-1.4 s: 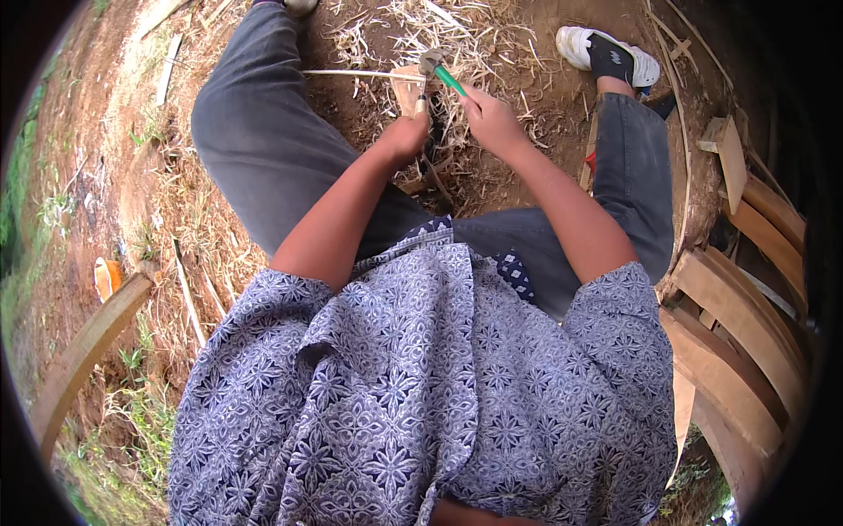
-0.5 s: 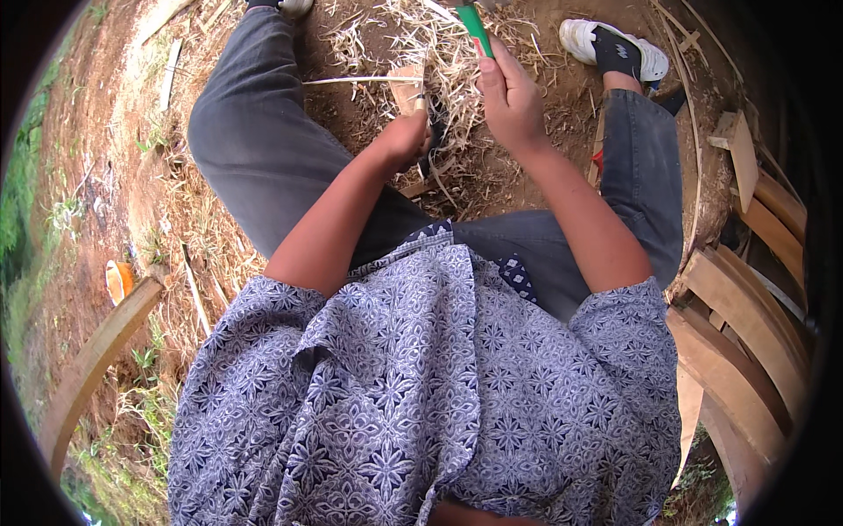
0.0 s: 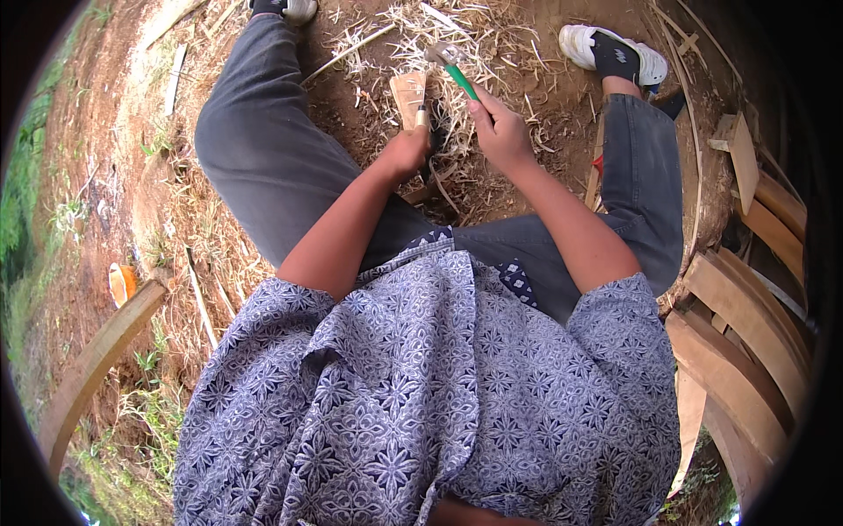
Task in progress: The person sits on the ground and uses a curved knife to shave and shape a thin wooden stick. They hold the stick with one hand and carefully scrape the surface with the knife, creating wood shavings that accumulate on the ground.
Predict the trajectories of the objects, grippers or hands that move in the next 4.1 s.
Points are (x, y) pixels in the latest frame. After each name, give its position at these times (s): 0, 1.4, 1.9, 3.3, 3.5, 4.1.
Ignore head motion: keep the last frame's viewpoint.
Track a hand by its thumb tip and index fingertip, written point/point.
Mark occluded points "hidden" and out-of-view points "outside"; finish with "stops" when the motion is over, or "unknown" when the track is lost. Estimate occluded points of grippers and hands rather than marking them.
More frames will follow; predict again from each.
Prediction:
thin wooden stick: (346, 53) hidden (616, 508) (433, 118) (434, 126) (439, 141)
curved knife with wooden handle: (421, 110) (509, 100) (542, 96) (498, 134) (491, 135) (466, 126)
green-handled hammer: (465, 85) (495, 87) (538, 98) (560, 123) stops
left hand: (422, 127)/(425, 150) (373, 19)/(366, 16) (570, 231)/(576, 185) (414, 175)/(416, 172) (418, 184)/(419, 179) (426, 197)/(442, 183)
right hand: (472, 104)/(471, 87) (490, 121)/(508, 121) (526, 104)/(537, 112) (475, 128)/(480, 142) (464, 122)/(470, 148) (438, 112)/(437, 114)

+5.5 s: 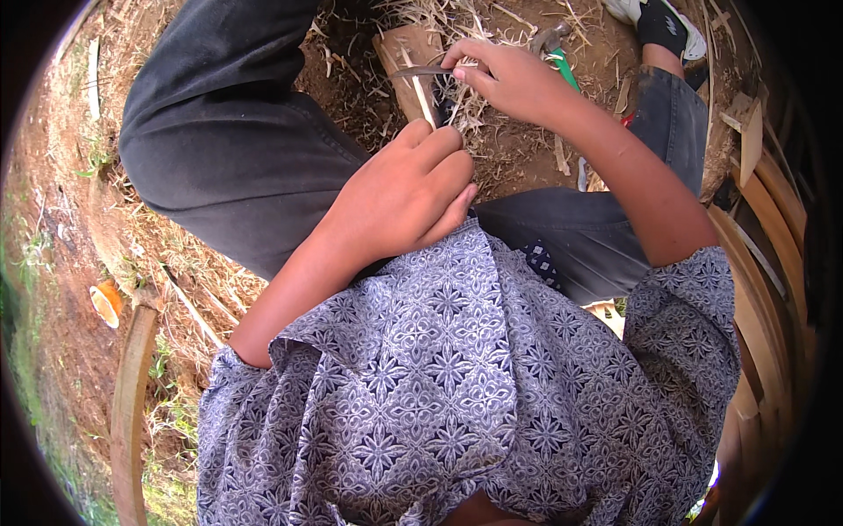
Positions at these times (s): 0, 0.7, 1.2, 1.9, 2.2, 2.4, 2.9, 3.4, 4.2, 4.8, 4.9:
thin wooden stick: (428, 116) (430, 122) (432, 122) (431, 126) (432, 126) (433, 128) (435, 130) (438, 135) (434, 133) stops
curved knife with wooden handle: (456, 72) (440, 56) (437, 56) (434, 63) (431, 56) (439, 50) (437, 62) (446, 74) (438, 60) (438, 41) (445, 42)
left hand: (465, 192)/(453, 181) (465, 201)/(458, 187) (464, 200)/(457, 186) (468, 196)/(457, 185) (469, 198)/(457, 186) (471, 200)/(457, 188) (485, 211)/(457, 193) (485, 218)/(461, 197) (483, 215)/(456, 202) (482, 209)/(448, 206) (483, 214)/(444, 208)
right hand: (459, 71)/(452, 62) (436, 53)/(441, 47) (434, 54)/(437, 49) (432, 61)/(435, 55) (429, 55)/(429, 50) (434, 49)/(438, 45) (434, 60)/(439, 54) (446, 72)/(446, 68) (439, 53)/(439, 50) (444, 34)/(441, 31) (444, 46)/(448, 44)

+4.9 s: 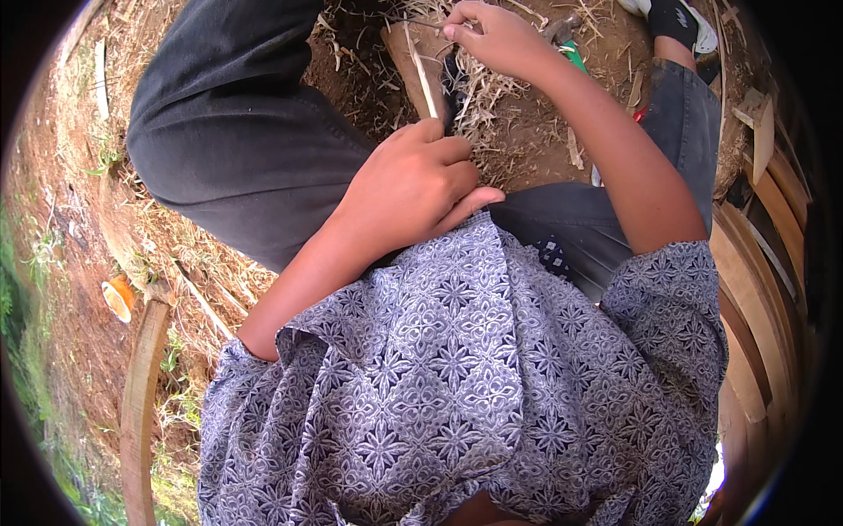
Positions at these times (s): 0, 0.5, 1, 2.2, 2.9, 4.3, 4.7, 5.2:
thin wooden stick: (433, 112) (432, 114) (434, 116) (437, 125) stops
curved knife with wooden handle: (449, 29) (438, 49) (494, 43) (520, 99) (465, 66) (462, 54) (455, 37) (455, 45)
left hand: (490, 196)/(450, 190) (490, 196)/(451, 192) (487, 205)/(462, 181) (486, 213)/(457, 188) (482, 205)/(461, 188) (476, 212)/(467, 184) stops
right hand: (448, 32)/(452, 31) (436, 47)/(438, 40) (487, 17)/(488, 13) (515, 100)/(512, 89) (460, 62)/(453, 48) (460, 50)/(457, 46) (462, 38)/(455, 35) (457, 42)/(452, 38)

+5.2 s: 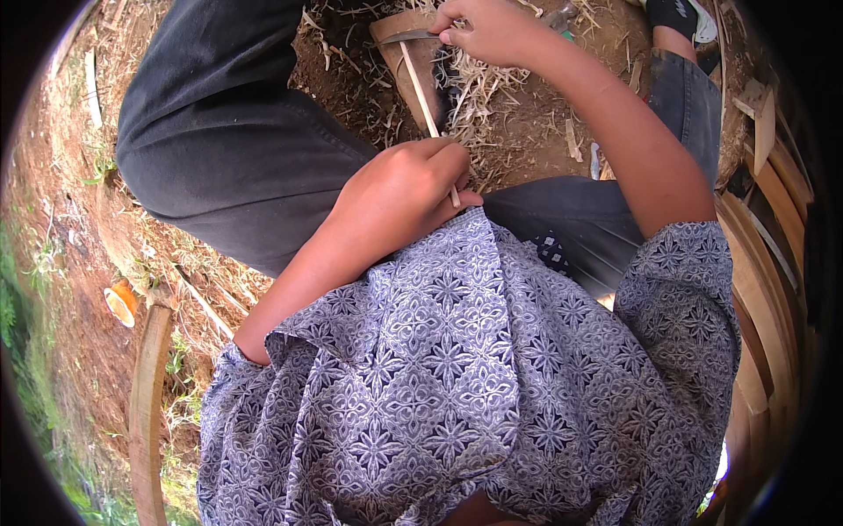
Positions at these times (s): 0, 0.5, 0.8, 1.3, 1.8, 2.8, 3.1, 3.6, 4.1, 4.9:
thin wooden stick: (429, 118) (434, 104) (431, 36) (426, 56) (401, 77) (399, 108) (405, 108) (415, 114) stops
curved knife with wooden handle: (445, 34) (466, 65) (470, 39) (483, 48) (448, 59) (447, 120) (450, 124) (445, 87) (447, 94) (443, 51)
left hand: (468, 202)/(458, 173) (460, 185)/(459, 167) (441, 165)/(470, 144) (324, 5)/outside (302, 44)/(301, 26) (400, 174)/(409, 160) (412, 179)/(415, 166) (422, 189)/(427, 175) stops
right hand: (447, 31)/(442, 28) (434, 59)/(439, 36) (437, 41)/(450, 4) (442, 79)/(442, 8) (420, 83)/(406, 26) (452, 126)/(446, 113) (451, 132)/(456, 128) (445, 91)/(455, 91) (442, 101)/(457, 100) (437, 60)/(454, 62)

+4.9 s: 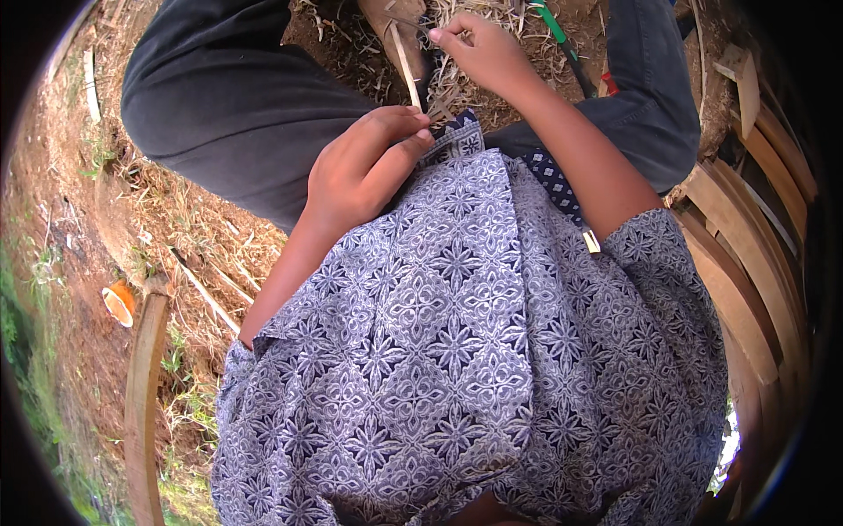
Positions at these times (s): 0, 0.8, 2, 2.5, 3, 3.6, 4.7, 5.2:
curved knife with wooden handle: (436, 32) (440, 39) (442, 98) (443, 64) (459, 105) (439, 64) (441, 70) (435, 42)
right hand: (430, 39)/(447, 42) (430, 47)/(446, 43) (446, 100)/(446, 94) (441, 65)/(446, 61) (459, 105)/(462, 99) (439, 69)/(445, 64) (435, 74)/(449, 73) (430, 45)/(442, 46)

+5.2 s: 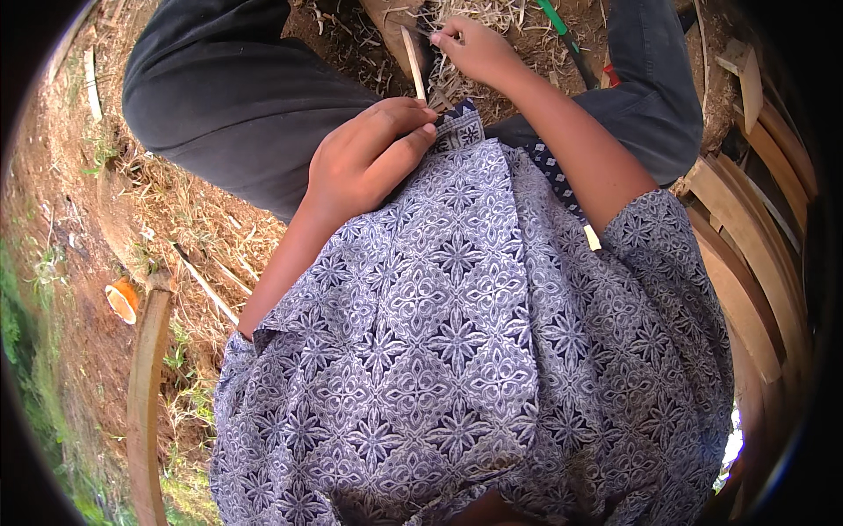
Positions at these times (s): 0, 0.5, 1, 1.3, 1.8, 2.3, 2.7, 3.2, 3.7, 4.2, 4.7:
curved knife with wooden handle: (437, 37) (447, 63) (446, 37) (453, 67) (434, 36) (469, 97) (453, 106) (446, 89) (451, 89) (437, 74) (449, 96)
left hand: (420, 145)/(428, 129) (425, 147)/(432, 130) (425, 150)/(434, 132) (424, 149)/(433, 131) (423, 148)/(432, 130) (418, 143)/(428, 127) (413, 127)/(409, 130) (414, 123)/(409, 125) (414, 132)/(424, 120) (417, 137)/(421, 121) (418, 140)/(421, 124)
right hand: (432, 40)/(444, 41) (440, 66)/(454, 66) (445, 41)/(457, 44) (449, 73)/(460, 72) (425, 38)/(437, 39) (465, 101)/(472, 103) (453, 114)/(462, 112) (450, 90)/(460, 87) (449, 91)/(457, 91) (440, 76)/(450, 75) (447, 96)/(453, 95)

